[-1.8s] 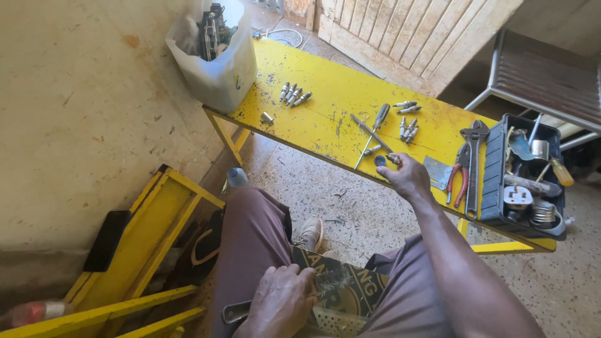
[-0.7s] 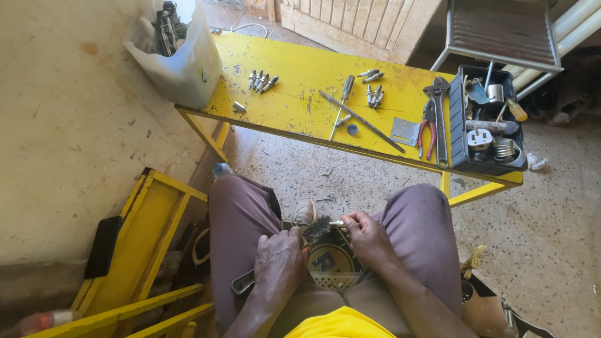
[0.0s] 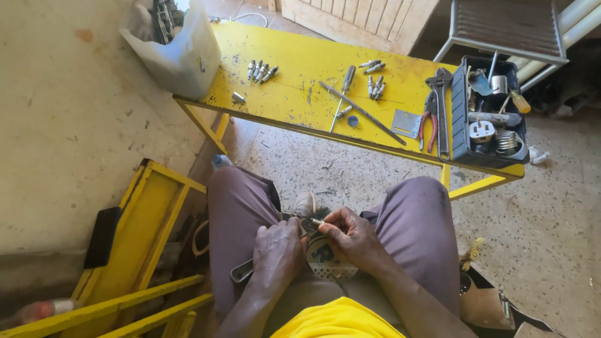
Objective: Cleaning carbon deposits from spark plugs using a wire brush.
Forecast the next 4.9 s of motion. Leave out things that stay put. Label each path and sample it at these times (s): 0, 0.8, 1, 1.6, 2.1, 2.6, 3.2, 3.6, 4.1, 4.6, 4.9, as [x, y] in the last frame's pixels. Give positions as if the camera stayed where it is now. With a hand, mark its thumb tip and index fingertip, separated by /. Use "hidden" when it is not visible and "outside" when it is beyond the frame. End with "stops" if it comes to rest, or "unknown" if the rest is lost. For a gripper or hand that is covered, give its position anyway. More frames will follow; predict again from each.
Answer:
spark plug: [318, 223] [327, 216] [334, 214] [329, 222] [334, 224] [326, 224] [330, 217] [329, 213] [336, 207] [343, 201] [347, 197]
right hand: [321, 227]/[325, 227] [332, 214]/[333, 222] [339, 213]/[341, 218] [335, 216]/[338, 226] [324, 225]/[330, 224] [323, 223]/[325, 228] [332, 213]/[332, 220] [327, 207]/[327, 212] [335, 193]/[335, 203] [305, 216]/[311, 219] [340, 187]/[344, 198]

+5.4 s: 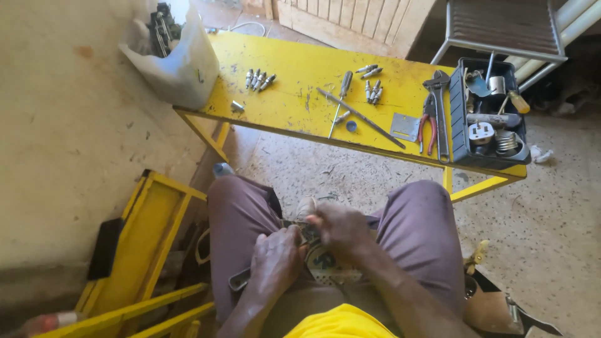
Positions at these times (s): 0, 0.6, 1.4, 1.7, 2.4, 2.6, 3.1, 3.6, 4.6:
spark plug: [348, 206] [348, 208] [343, 207] [341, 207] [321, 218] [323, 218] [327, 217] [332, 211] [330, 216]
right hand: [308, 218]/[317, 222] [341, 200]/[346, 212] [344, 198]/[339, 204] [334, 199]/[336, 209] [323, 205]/[314, 217] [313, 210]/[317, 219] [327, 207]/[324, 213] [339, 197]/[332, 203] [330, 209]/[324, 221]

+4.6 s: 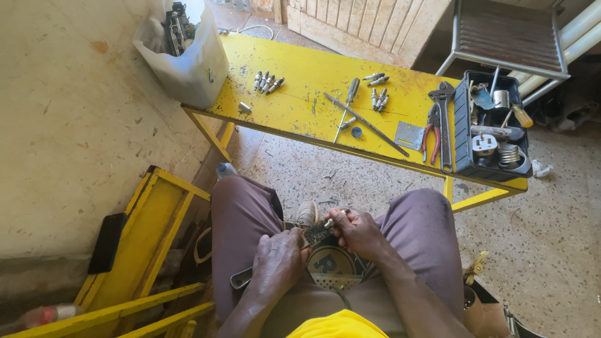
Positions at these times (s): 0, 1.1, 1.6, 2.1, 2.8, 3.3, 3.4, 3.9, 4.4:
wire brush: [315, 234] [310, 236] [314, 236] [306, 240] [304, 240] [315, 234] [309, 237] [315, 233] [308, 236]
spark plug: [333, 220] [324, 221] [350, 206] [313, 227] [313, 228] [336, 213] [321, 219] [351, 212] [320, 223]
right hand: [333, 212]/[326, 224] [315, 216]/[311, 223] [347, 197]/[350, 221] [310, 218]/[307, 229] [305, 222]/[308, 237] [333, 207]/[334, 214] [312, 213]/[310, 216] [347, 202]/[346, 221] [311, 215]/[308, 225]

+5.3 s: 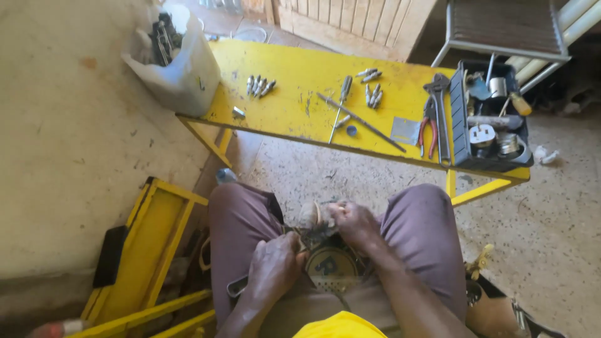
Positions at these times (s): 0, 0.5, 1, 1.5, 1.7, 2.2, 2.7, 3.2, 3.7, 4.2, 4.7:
spark plug: [337, 213] [334, 213] [332, 213] [346, 208] [342, 211] [344, 213] [336, 219] [349, 212] [320, 224] [344, 217] [326, 220]
right hand: [329, 204]/[331, 213] [329, 217]/[329, 230] [322, 208]/[318, 218] [351, 195]/[343, 205] [346, 197]/[340, 207] [348, 202]/[340, 206] [336, 210]/[329, 219] [345, 213]/[344, 215] [315, 226]/[313, 226] [338, 217]/[338, 222] [326, 216]/[320, 221]

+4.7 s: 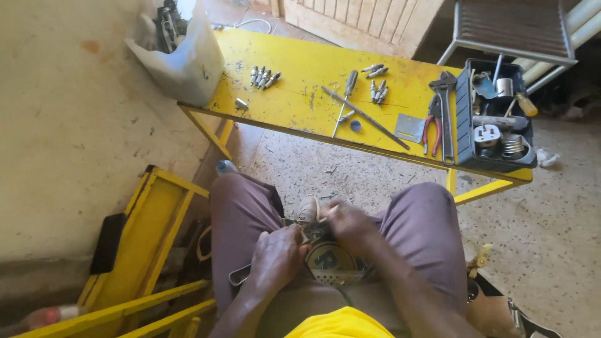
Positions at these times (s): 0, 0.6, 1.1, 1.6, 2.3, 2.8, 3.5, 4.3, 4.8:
spark plug: [329, 214] [327, 217] [327, 215] [348, 203] [344, 206] [324, 215] [324, 214] [321, 218] [338, 204]
right hand: [329, 210]/[323, 215] [328, 211]/[321, 221] [323, 213]/[324, 216] [343, 201]/[342, 207] [338, 209]/[348, 191] [316, 215]/[317, 215] [318, 212]/[320, 217] [313, 219]/[315, 224] [332, 200]/[335, 205]

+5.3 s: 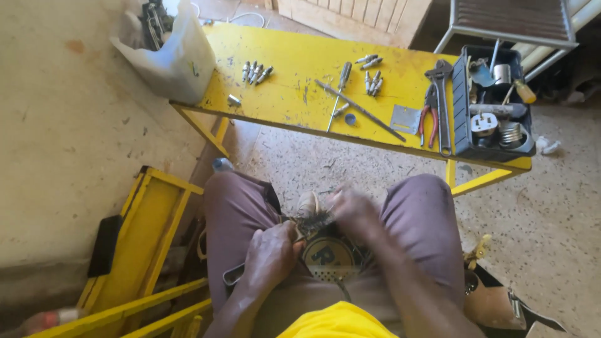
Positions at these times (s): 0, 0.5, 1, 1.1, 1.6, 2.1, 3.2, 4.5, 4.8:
wire brush: [310, 224] [297, 230] [313, 227] [319, 230] [329, 224] [320, 224] [320, 228] [317, 232] [323, 225]
spark plug: [335, 199] [307, 215] [349, 193] [351, 193] [360, 197] [333, 215] [341, 218] hidden [345, 215]
left hand: [306, 243]/[296, 238] [300, 244]/[293, 234] [306, 244]/[296, 241] [316, 248]/[304, 243] [324, 237]/[312, 233] [317, 237]/[304, 227] [321, 246]/[307, 235] stops
right hand: [335, 197]/[332, 203] [300, 214]/[301, 215] [355, 185]/[352, 187] [358, 181]/[357, 189] [362, 191]/[362, 193] [337, 214]/[336, 216] [339, 216]/[341, 221] [331, 223]/[329, 229] [349, 211]/[342, 215]

